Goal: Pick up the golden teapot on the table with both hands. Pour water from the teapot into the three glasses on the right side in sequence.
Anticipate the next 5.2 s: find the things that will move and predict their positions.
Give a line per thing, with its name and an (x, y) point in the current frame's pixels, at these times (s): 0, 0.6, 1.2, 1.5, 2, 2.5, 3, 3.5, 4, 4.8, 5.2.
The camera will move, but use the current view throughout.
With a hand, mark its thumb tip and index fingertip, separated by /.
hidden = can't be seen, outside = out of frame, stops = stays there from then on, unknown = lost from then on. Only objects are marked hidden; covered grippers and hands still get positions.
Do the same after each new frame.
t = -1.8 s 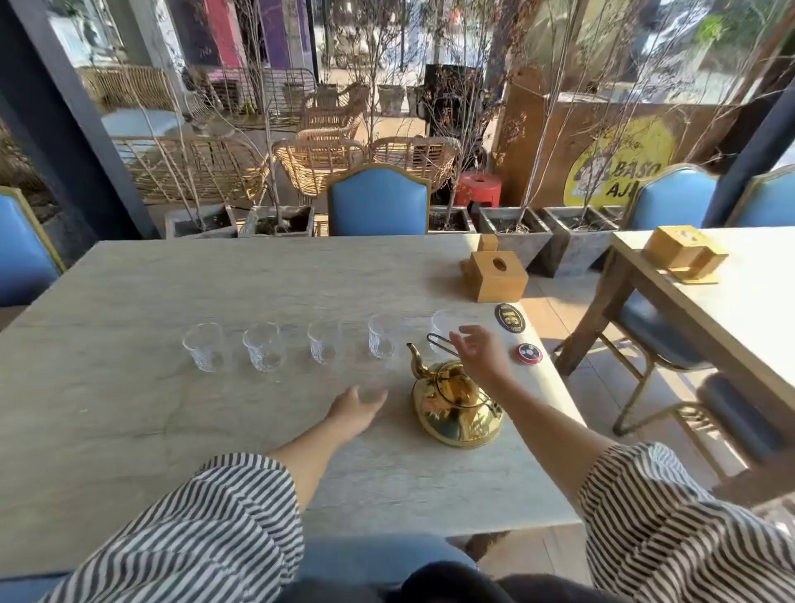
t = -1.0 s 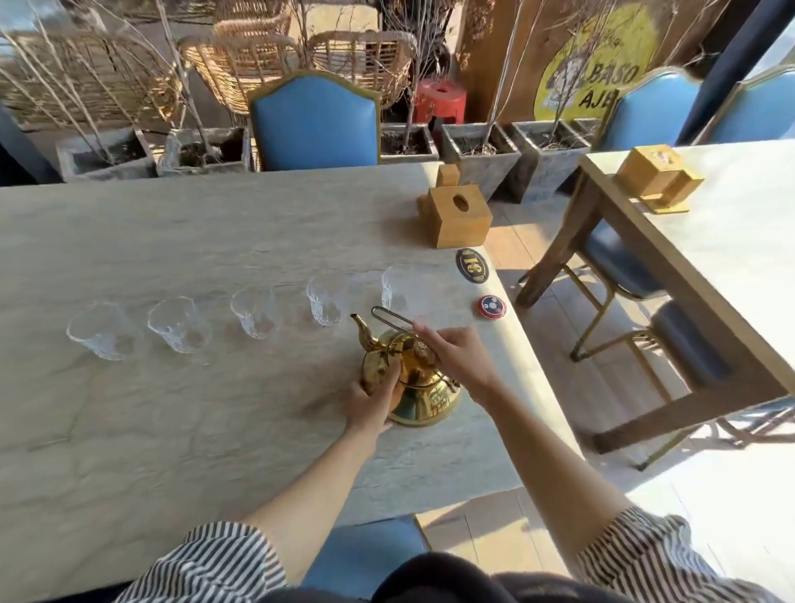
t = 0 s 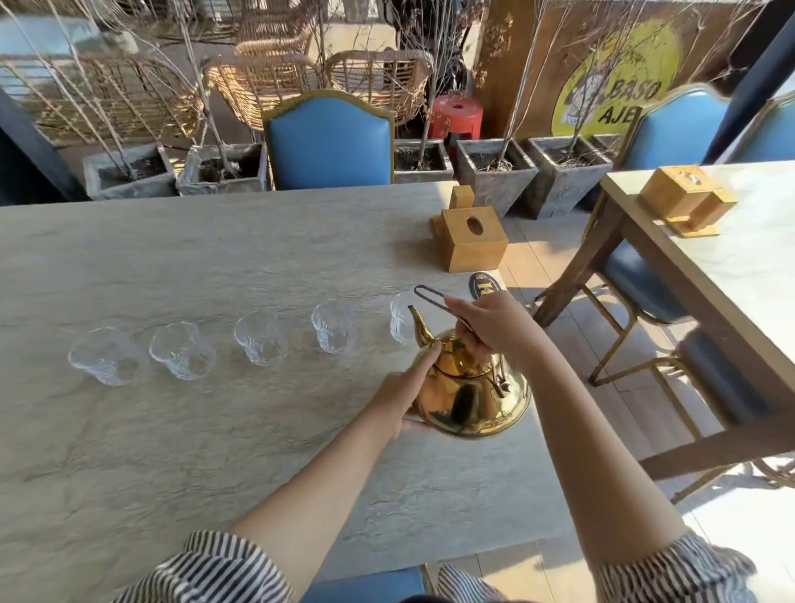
golden teapot: (470, 387) (480, 369) (482, 365) (485, 363) (495, 361) (489, 365) (479, 369) (450, 382) (403, 387) (405, 370) (410, 365)
left hand: (446, 344)/(440, 379) (456, 323)/(461, 363) (456, 318)/(463, 366) (458, 313)/(469, 365) (466, 313)/(481, 365) (463, 319)/(476, 365) (461, 320)/(455, 360) (430, 335)/(421, 368) (382, 339)/(386, 375) (372, 327)/(390, 373) (371, 321)/(397, 369)
right hand: (447, 294)/(458, 337) (447, 274)/(449, 305) (439, 268)/(445, 302) (443, 265)/(447, 297) (450, 256)/(455, 286) (450, 264)/(454, 295) (465, 277)/(462, 304) (436, 289)/(427, 309) (373, 286)/(373, 311) (367, 279)/(365, 298) (367, 274)/(366, 293)

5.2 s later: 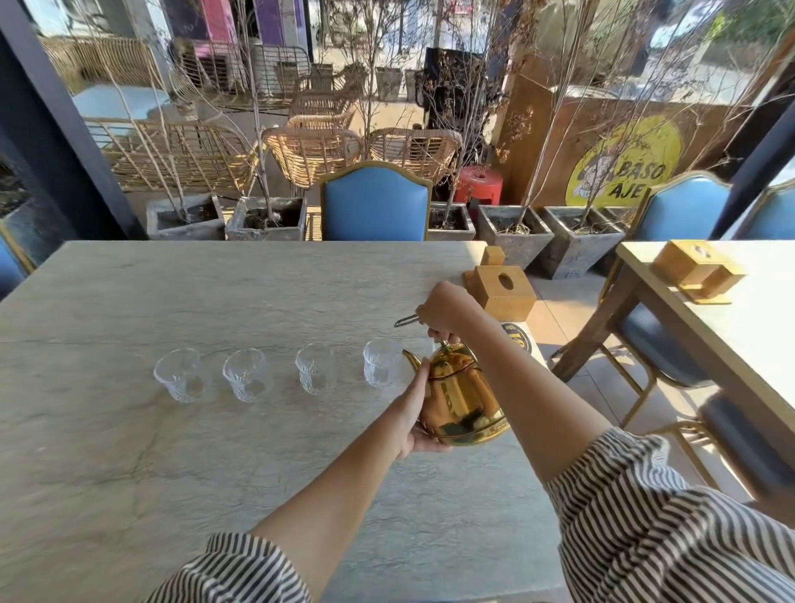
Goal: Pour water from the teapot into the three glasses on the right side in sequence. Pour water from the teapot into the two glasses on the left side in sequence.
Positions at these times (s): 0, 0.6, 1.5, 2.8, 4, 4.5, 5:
golden teapot: (461, 397) (462, 396) (451, 409) (379, 413) (378, 386) (382, 381) (378, 390)
left hand: (432, 355)/(446, 401) (432, 354)/(450, 400) (429, 363)/(430, 408) (351, 367)/(361, 409) (340, 351)/(373, 399) (342, 348)/(377, 398) (341, 355)/(368, 402)
right hand: (430, 315)/(431, 330) (427, 311)/(430, 317) (433, 321)/(434, 343) (349, 318)/(351, 340) (338, 303)/(339, 317) (337, 296)/(337, 305) (340, 308)/(343, 326)

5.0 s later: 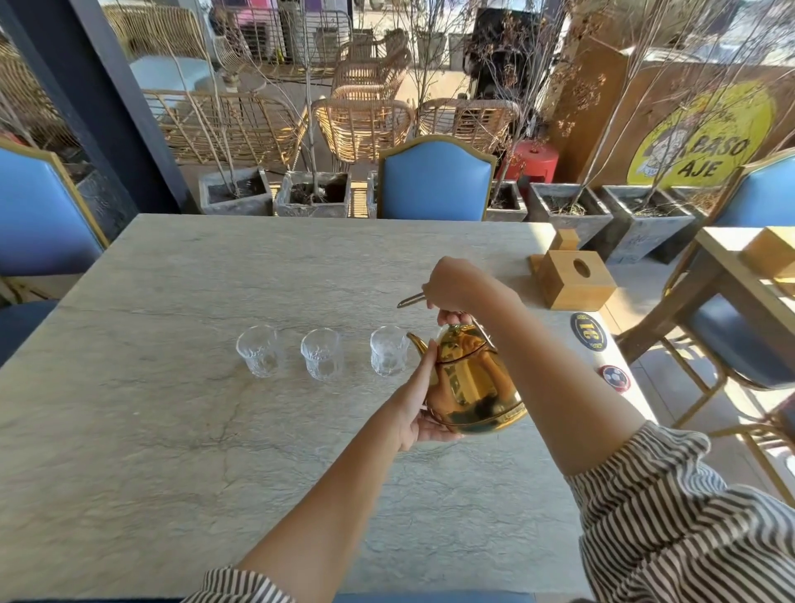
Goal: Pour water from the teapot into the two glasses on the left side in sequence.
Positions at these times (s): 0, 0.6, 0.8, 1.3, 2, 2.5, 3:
golden teapot: (473, 380) (459, 391) (445, 385) (405, 380) (403, 368) (405, 358) (413, 354)
left hand: (436, 343)/(457, 391) (433, 353)/(435, 396) (417, 346)/(421, 392) (368, 349)/(390, 388) (359, 342)/(390, 382) (357, 335)/(394, 375) (359, 325)/(405, 369)
right hand: (435, 294)/(437, 312) (429, 306)/(433, 328) (414, 299)/(418, 319) (358, 301)/(362, 319) (360, 296)/(351, 301) (359, 286)/(351, 295) (355, 271)/(351, 279)

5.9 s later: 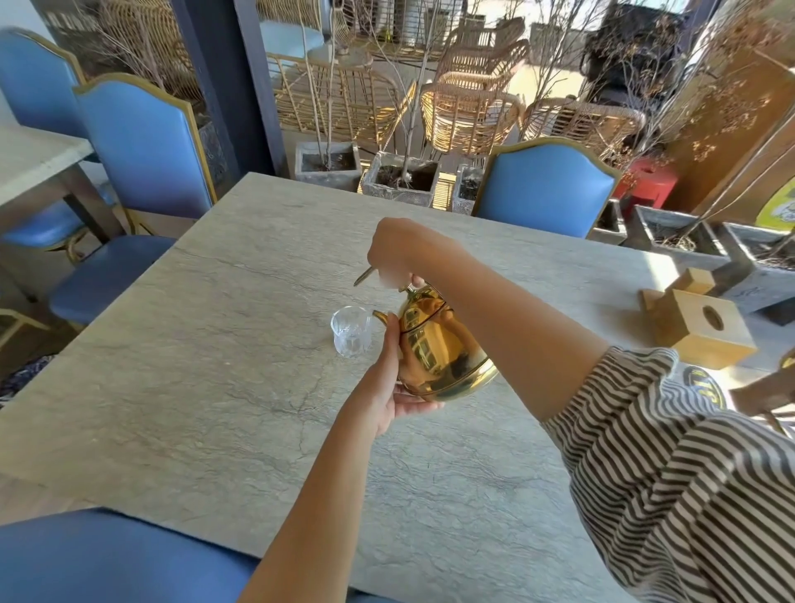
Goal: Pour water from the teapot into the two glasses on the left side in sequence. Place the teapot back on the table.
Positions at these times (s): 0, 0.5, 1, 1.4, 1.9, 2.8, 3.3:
golden teapot: (442, 348) (449, 343) (448, 345) (443, 361) (503, 389) (709, 535) (664, 517)
left hand: (392, 317)/(434, 361) (396, 313)/(442, 357) (399, 315)/(442, 361) (402, 324)/(421, 371) (481, 346)/(440, 375) (700, 480)/(607, 481) (651, 475)/(578, 477)

